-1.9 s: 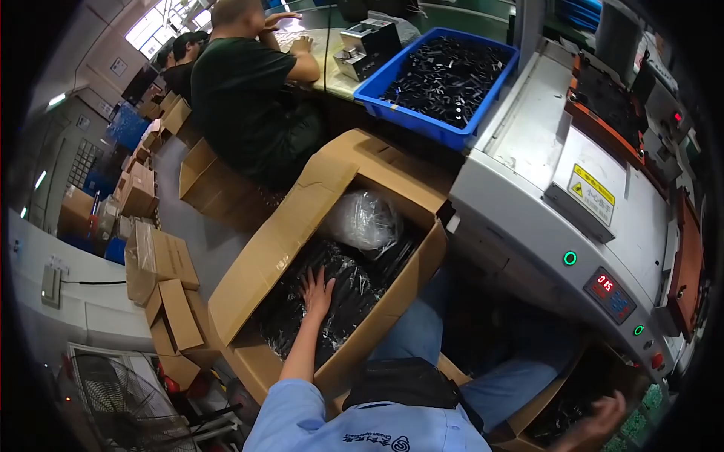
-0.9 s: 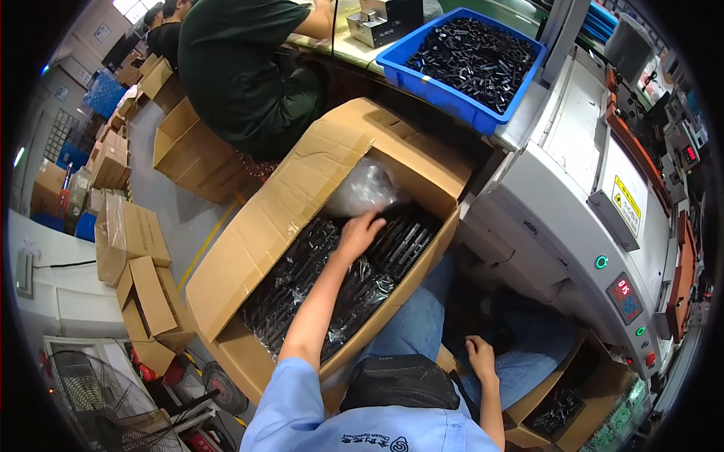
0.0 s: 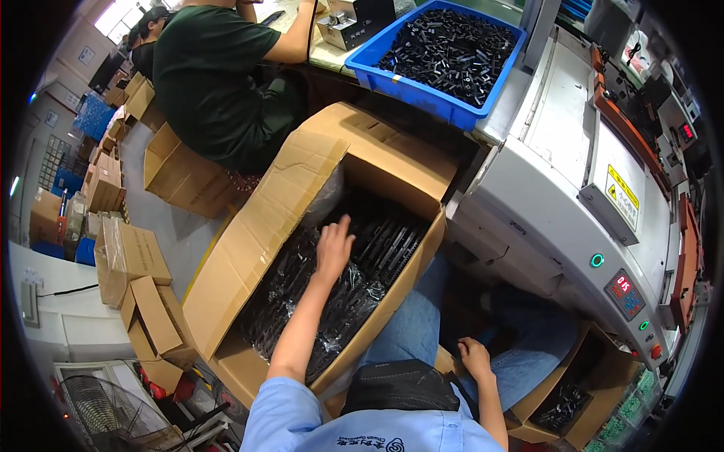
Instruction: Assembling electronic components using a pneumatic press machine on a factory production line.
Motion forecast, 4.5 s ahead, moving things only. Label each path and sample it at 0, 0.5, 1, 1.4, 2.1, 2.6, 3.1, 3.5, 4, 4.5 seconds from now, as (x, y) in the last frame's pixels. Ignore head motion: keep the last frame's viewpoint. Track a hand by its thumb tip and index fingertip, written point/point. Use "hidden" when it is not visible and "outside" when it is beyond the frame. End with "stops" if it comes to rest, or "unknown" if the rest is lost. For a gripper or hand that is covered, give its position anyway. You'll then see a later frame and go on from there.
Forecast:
clear plastic bag bundle: (326, 195) (326, 195) (324, 187) (342, 199) (336, 193) (325, 187) (350, 216) (350, 216) (344, 188) (332, 206)
left hand: (348, 233)/(342, 213) (348, 221)/(345, 207) (342, 208)/(339, 197) (372, 226)/(359, 216) (346, 233)/(348, 211) (329, 222)/(332, 200) (324, 326)/(330, 299) (335, 283)/(327, 251) (322, 199)/(319, 194) (298, 198)/(288, 196)

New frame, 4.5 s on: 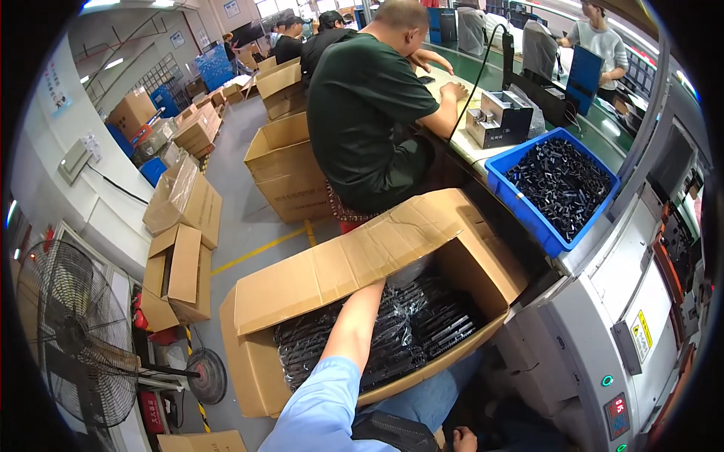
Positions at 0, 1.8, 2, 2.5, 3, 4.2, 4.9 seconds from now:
black ribbed plastic cover: hidden hidden hidden hidden (446, 303) (456, 333) (502, 443)
left hand: (385, 250)/(377, 243) (444, 330)/(449, 300) (441, 328)/(446, 300) (437, 321)/(445, 297) (439, 321)/(446, 291) (427, 349)/(426, 332) (501, 413)/(510, 399)
right hand: (456, 431)/(457, 428) (453, 426)/(455, 424) (452, 425)/(454, 423) (452, 428)/(454, 426) (454, 430)/(455, 428) (480, 422)/(479, 415) outside

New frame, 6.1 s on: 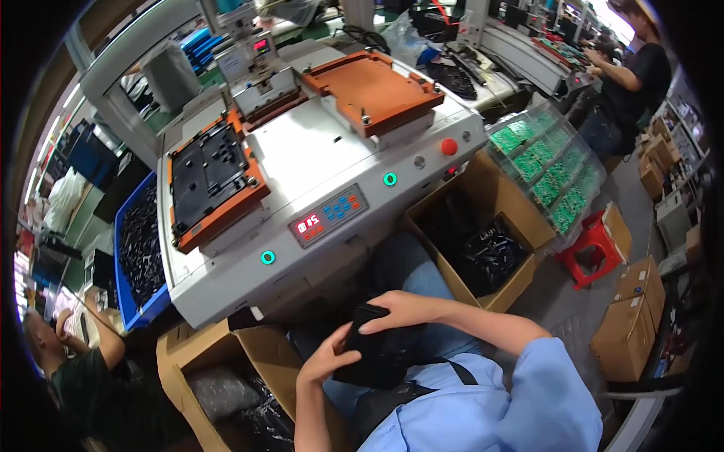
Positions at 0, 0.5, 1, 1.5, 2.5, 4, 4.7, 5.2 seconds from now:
black ribbed plastic cover: (382, 346) (354, 326) (348, 319) (343, 317) (364, 320) (349, 318) (348, 338) (406, 27)
left hand: (361, 354)/(358, 322) (343, 334)/(338, 319) (340, 326)/(337, 306) (345, 326)/(340, 315) (356, 321)/(360, 309) (343, 321)/(344, 312) (326, 316)/(356, 328) (317, 313)/(351, 332)
right hand: (366, 329)/(368, 324) (495, 230)/(501, 221) (496, 222)/(497, 217) (371, 298)/(372, 290) (386, 297)/(385, 291) (360, 298)/(366, 281) (382, 340)/(362, 327) (437, 1)/(439, 2)

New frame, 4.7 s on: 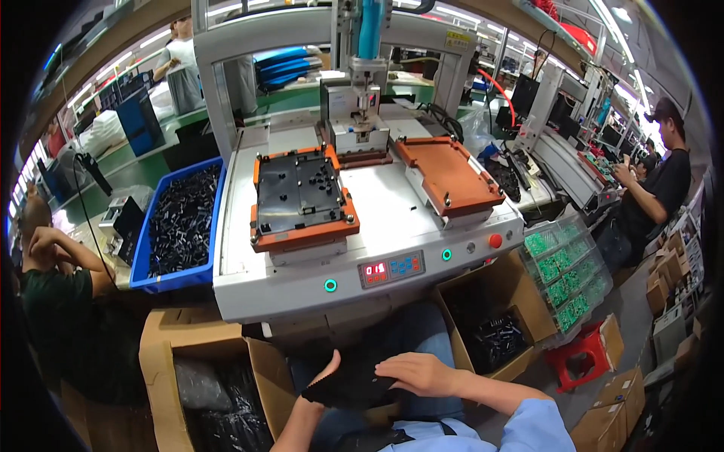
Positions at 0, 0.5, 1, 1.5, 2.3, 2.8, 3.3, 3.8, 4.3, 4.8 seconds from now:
black ribbed plastic cover: (356, 379) (494, 135) (448, 169) (447, 171) (434, 155) stops
left hand: (338, 355)/(363, 373) (331, 349)/(358, 374) (335, 350)/(361, 369) (331, 355)/(356, 370) (325, 351)/(351, 366) (329, 351)/(353, 365) (330, 353)/(353, 366) (330, 355)/(352, 368) (330, 356)/(353, 368) (334, 351)/(355, 360)
right hand: (392, 385)/(380, 369) (519, 120)/(519, 118) (459, 163)/(470, 167) (445, 140)/(455, 144) (491, 190)/(497, 192) (493, 189)/(491, 188) (443, 136)/(455, 141) (447, 135)/(453, 144) (458, 239)/(457, 228) (451, 259)/(452, 259)

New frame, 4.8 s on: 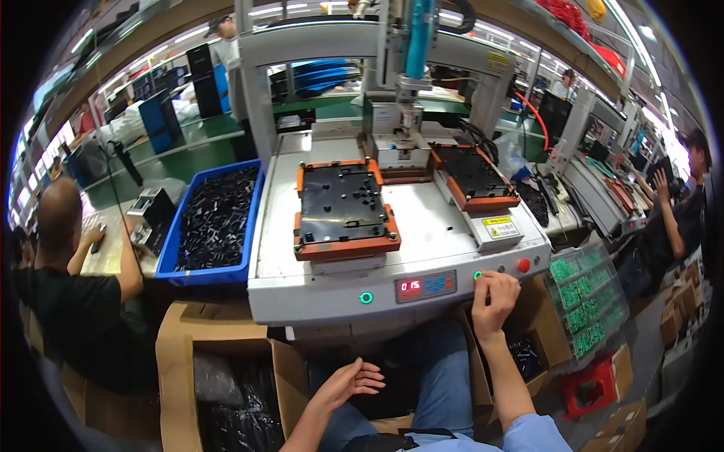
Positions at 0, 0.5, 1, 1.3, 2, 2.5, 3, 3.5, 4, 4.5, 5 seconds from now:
black ribbed plastic cover: (342, 203) (342, 203) (342, 203) (335, 204) (544, 173) (526, 206) hidden hidden hidden hidden hidden
left hand: (358, 359)/(377, 370) (359, 358)/(377, 368) (360, 359)/(377, 367) (356, 358)/(372, 366) (340, 358)/(353, 360) (252, 406)/(244, 399) (279, 427)/(278, 415) (237, 447)/(219, 441) (273, 442)/(256, 436) outside/(260, 441) (228, 443)/(204, 435)
right hand: (483, 280)/(483, 280) (391, 217)/(395, 200) (371, 159)/(384, 161) (363, 200)/(379, 212) (567, 192)/(563, 200) (540, 211)/(536, 216) (578, 252)/(572, 244) (529, 335)/(526, 332) (523, 335)/(523, 333) (478, 327)/(480, 321) (478, 325)/(483, 317)

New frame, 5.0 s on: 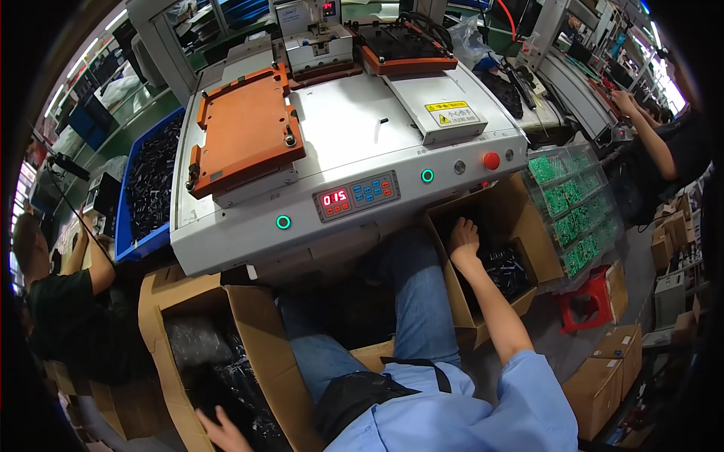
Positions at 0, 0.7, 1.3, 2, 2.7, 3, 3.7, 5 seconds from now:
black ribbed plastic cover: (221, 401) (350, 325) (359, 320) (379, 368) (381, 382) (380, 380) (396, 384) (355, 311)
small black plastic insert: hidden hidden hidden (443, 278) (357, 360) (362, 355) (381, 353) hidden
left hand: (214, 404)/(195, 402) (325, 311)/(329, 297) (336, 317)/(335, 297) (362, 374)/(378, 326) (346, 330)/(390, 340) (339, 329)/(388, 337) (379, 358)/(388, 349) (332, 312)/(334, 300)
right hand: (457, 232)/(461, 224) (511, 242)/(513, 239) (503, 257)/(505, 252) (459, 276)/(454, 269) (368, 361)/(358, 353) (374, 355)/(365, 347) (385, 358)/(388, 352) (486, 226)/(494, 222)

